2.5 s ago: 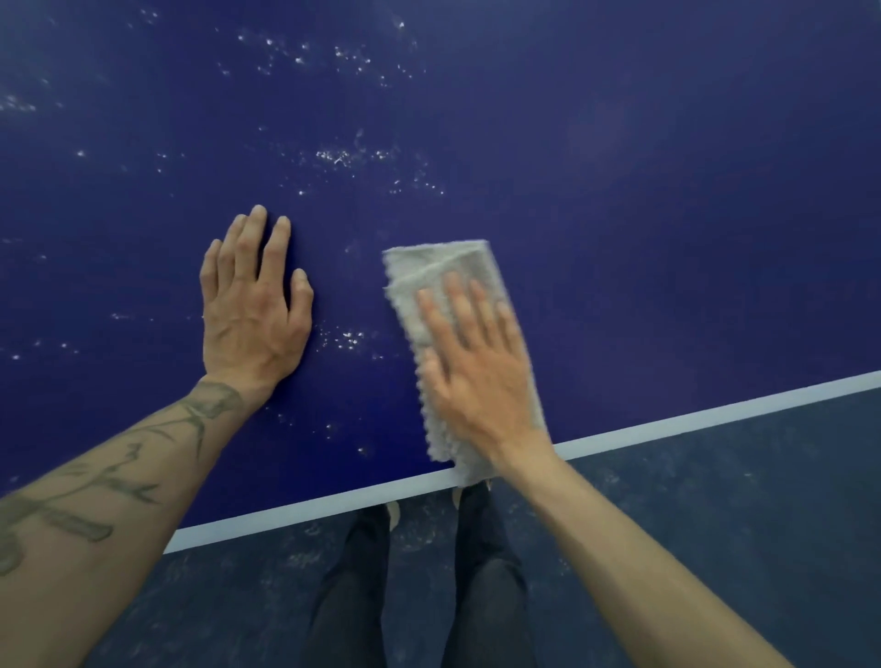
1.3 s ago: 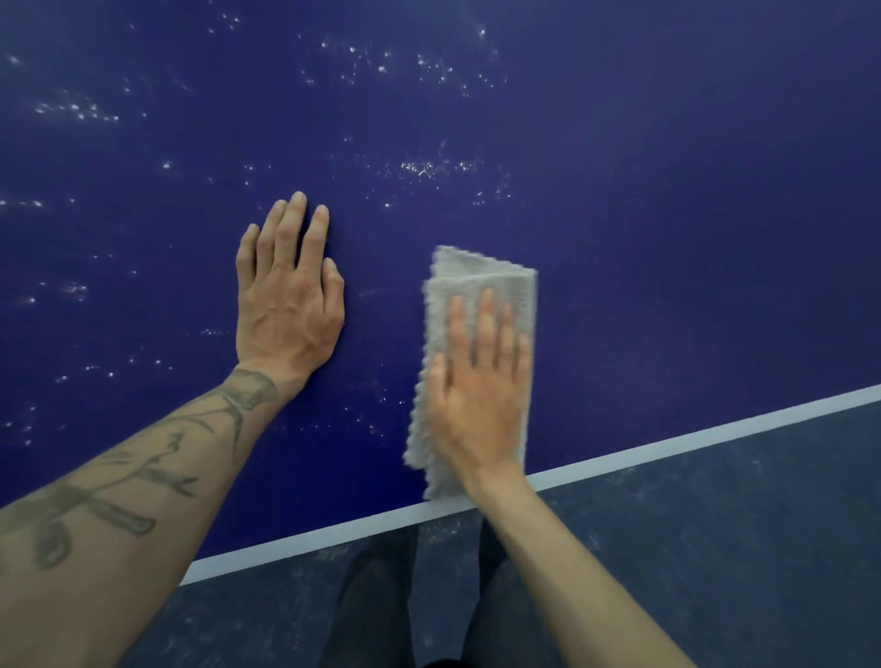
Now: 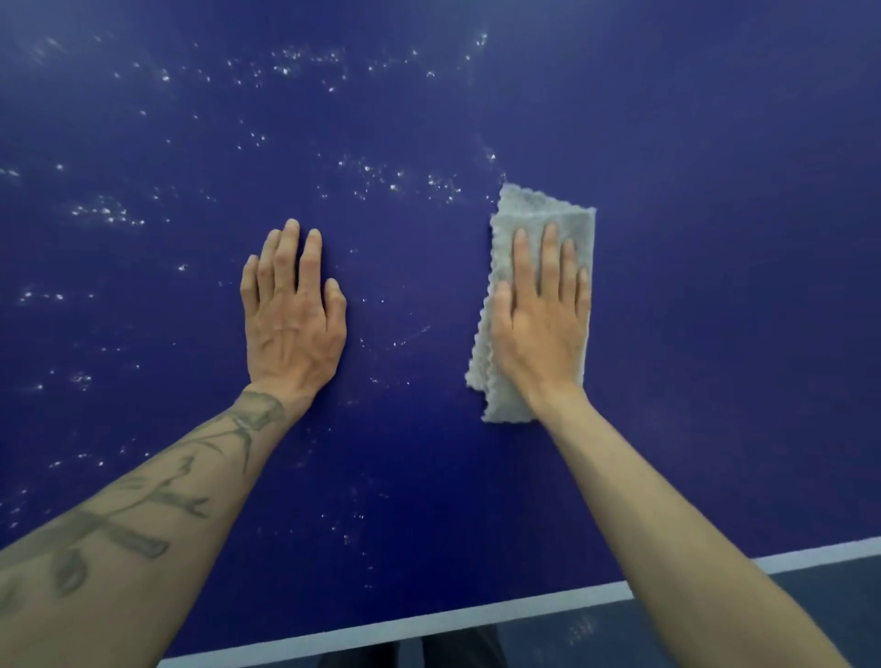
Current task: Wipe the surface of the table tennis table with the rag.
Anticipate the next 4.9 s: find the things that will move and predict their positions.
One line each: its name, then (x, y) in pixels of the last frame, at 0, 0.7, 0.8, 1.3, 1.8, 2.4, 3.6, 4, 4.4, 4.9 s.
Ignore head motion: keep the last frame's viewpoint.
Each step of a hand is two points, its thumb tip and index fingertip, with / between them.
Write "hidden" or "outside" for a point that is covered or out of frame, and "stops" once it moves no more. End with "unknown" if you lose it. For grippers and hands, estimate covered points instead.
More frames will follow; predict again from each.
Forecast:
light grey rag with scalloped edges: (534, 306) (436, 300) (446, 335) (443, 315) (438, 257) (484, 182) (416, 113) (447, 123) (429, 149) (380, 105)
left hand: (323, 277)/(303, 231) (318, 277)/(302, 230) (317, 278)/(301, 229) (318, 278)/(300, 229) (304, 209)/(277, 158) (299, 210)/(275, 162) (298, 214)/(276, 163) (264, 218)/(239, 167) (210, 234)/(184, 182) (209, 235)/(186, 184)
right hand: (511, 283)/(536, 230) (407, 284)/(412, 224) (413, 328)/(404, 270) (412, 306)/(401, 249) (406, 243)/(403, 183) (453, 164)/(457, 107) (378, 88)/(386, 31) (413, 93)/(438, 40) (396, 124)/(416, 69) (342, 86)/(348, 30)

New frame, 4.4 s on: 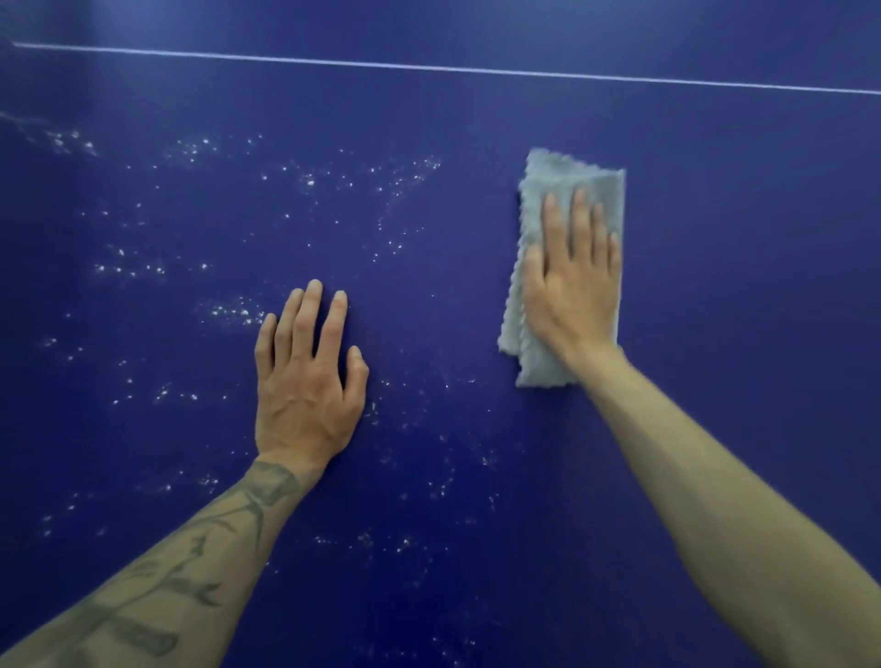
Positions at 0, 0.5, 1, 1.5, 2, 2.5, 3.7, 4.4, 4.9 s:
light grey rag with scalloped edges: (566, 269) (521, 222) (517, 244) (545, 278) (551, 315) (557, 348) (435, 474) (584, 463) (637, 472)
left hand: (348, 344)/(327, 290) (345, 343)/(327, 291) (346, 344)/(327, 292) (347, 345)/(327, 291) (347, 347)/(329, 292) (329, 372)/(310, 319) (314, 417)/(293, 361) stops
right hand: (538, 244)/(560, 190) (488, 203)/(497, 147) (483, 229)/(484, 172) (516, 254)/(533, 199) (524, 293)/(544, 235) (528, 323)/(555, 266) (408, 466)/(399, 404) (554, 440)/(565, 381) (607, 450)/(617, 389)

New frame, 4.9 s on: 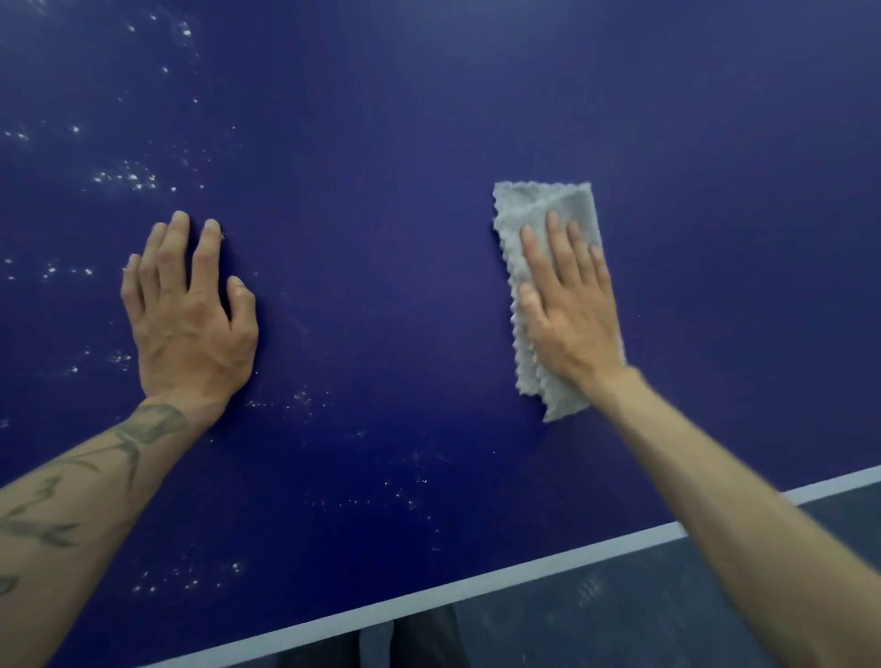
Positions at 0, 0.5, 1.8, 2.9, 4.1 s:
light grey rag with scalloped edges: (559, 296) (523, 346) (408, 343) (438, 418) (375, 531)
left hand: (226, 276)/(197, 221) (229, 358)/(195, 304) (224, 377)/(192, 323) (218, 483)/(189, 425) (216, 484)/(186, 425)
right hand: (529, 279)/(532, 221) (494, 323)/(513, 264) (377, 332)/(365, 272) (402, 396)/(415, 332) (341, 529)/(336, 464)

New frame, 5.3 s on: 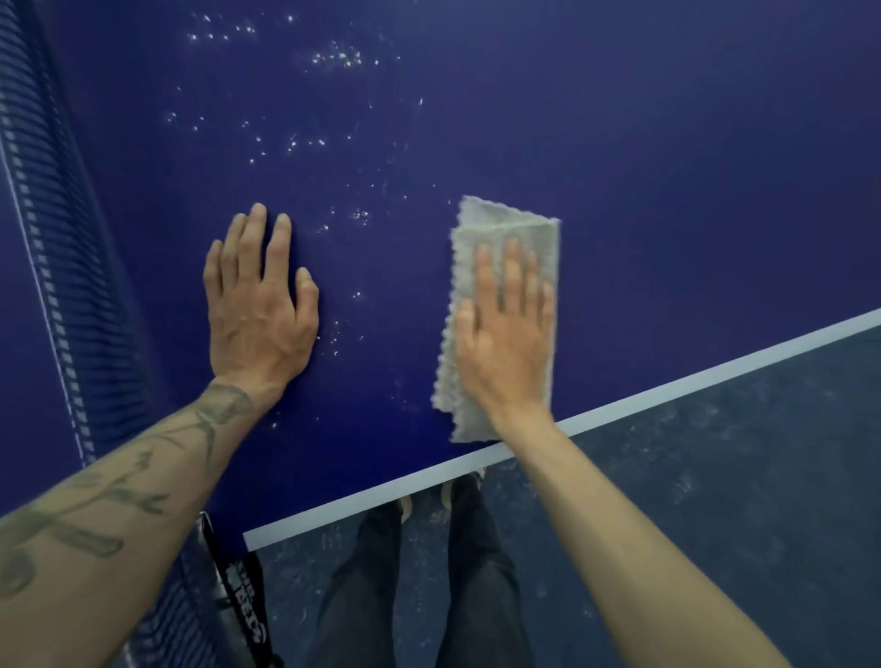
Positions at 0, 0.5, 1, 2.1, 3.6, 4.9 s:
light grey rag with scalloped edges: (498, 322) (492, 272) (455, 232) (381, 184) (351, 101) outside
left hand: (294, 267)/(268, 215) (290, 265)/(265, 213) (290, 266)/(264, 211) (257, 147)/(217, 105) (249, 145)/(211, 101) (184, 113)/(135, 73)
right hand: (470, 299)/(495, 240) (464, 251)/(491, 193) (427, 209)/(450, 151) (346, 171)/(333, 107) (314, 94)/(292, 33) outside

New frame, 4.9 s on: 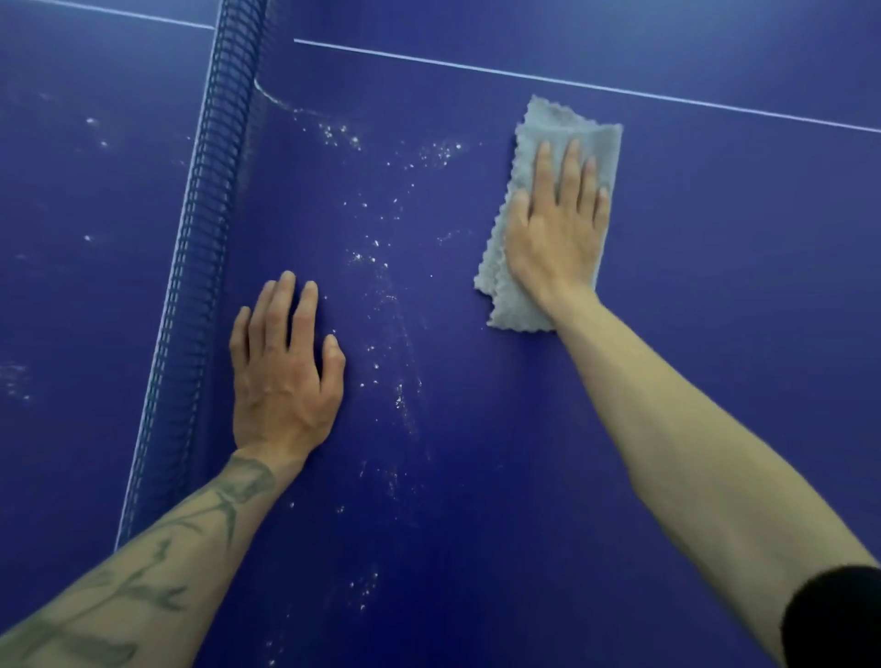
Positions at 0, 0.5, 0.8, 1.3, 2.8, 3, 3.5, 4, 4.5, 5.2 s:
light grey rag with scalloped edges: (552, 218) (516, 161) (451, 256) (480, 303) (502, 402) (441, 370) (401, 398) (380, 483) (364, 552) (441, 657)
left hand: (322, 333)/(296, 283) (319, 335)/(295, 284) (320, 335)/(296, 283) (322, 334)/(298, 283) (295, 372)/(273, 313) (280, 447)/(262, 390) (278, 448)/(260, 391) (275, 448)/(257, 395) (263, 478)/(251, 422) (249, 548)/(240, 490)
right hand: (525, 191)/(555, 140) (485, 135)/(512, 81) (422, 247)/(412, 192) (449, 294)/(440, 235) (467, 379)/(482, 319) (407, 345)/(434, 285) (368, 377)/(389, 316) (347, 462)/(365, 398) (331, 534)/(343, 467) (408, 631)/(417, 566)

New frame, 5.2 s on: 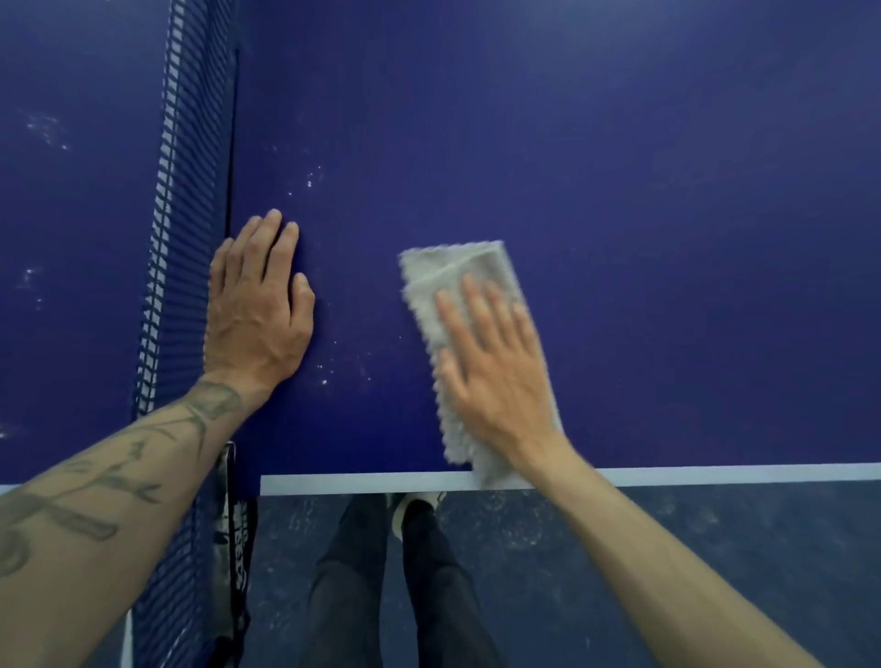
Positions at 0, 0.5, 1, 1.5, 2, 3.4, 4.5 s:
light grey rag with scalloped edges: (479, 361) (430, 379) (405, 373) (428, 387) (520, 394) (426, 106) outside
left hand: (295, 273)/(281, 223) (290, 268)/(277, 218) (259, 228)/(254, 194) (283, 257)/(273, 220) (285, 257)/(275, 220) (284, 153)/(257, 115) (292, 161)/(262, 125)
right hand: (447, 345)/(451, 284) (397, 370)/(403, 309) (375, 358)/(384, 298) (396, 379)/(405, 320) (490, 380)/(514, 327) (394, 81)/(393, 27) outside

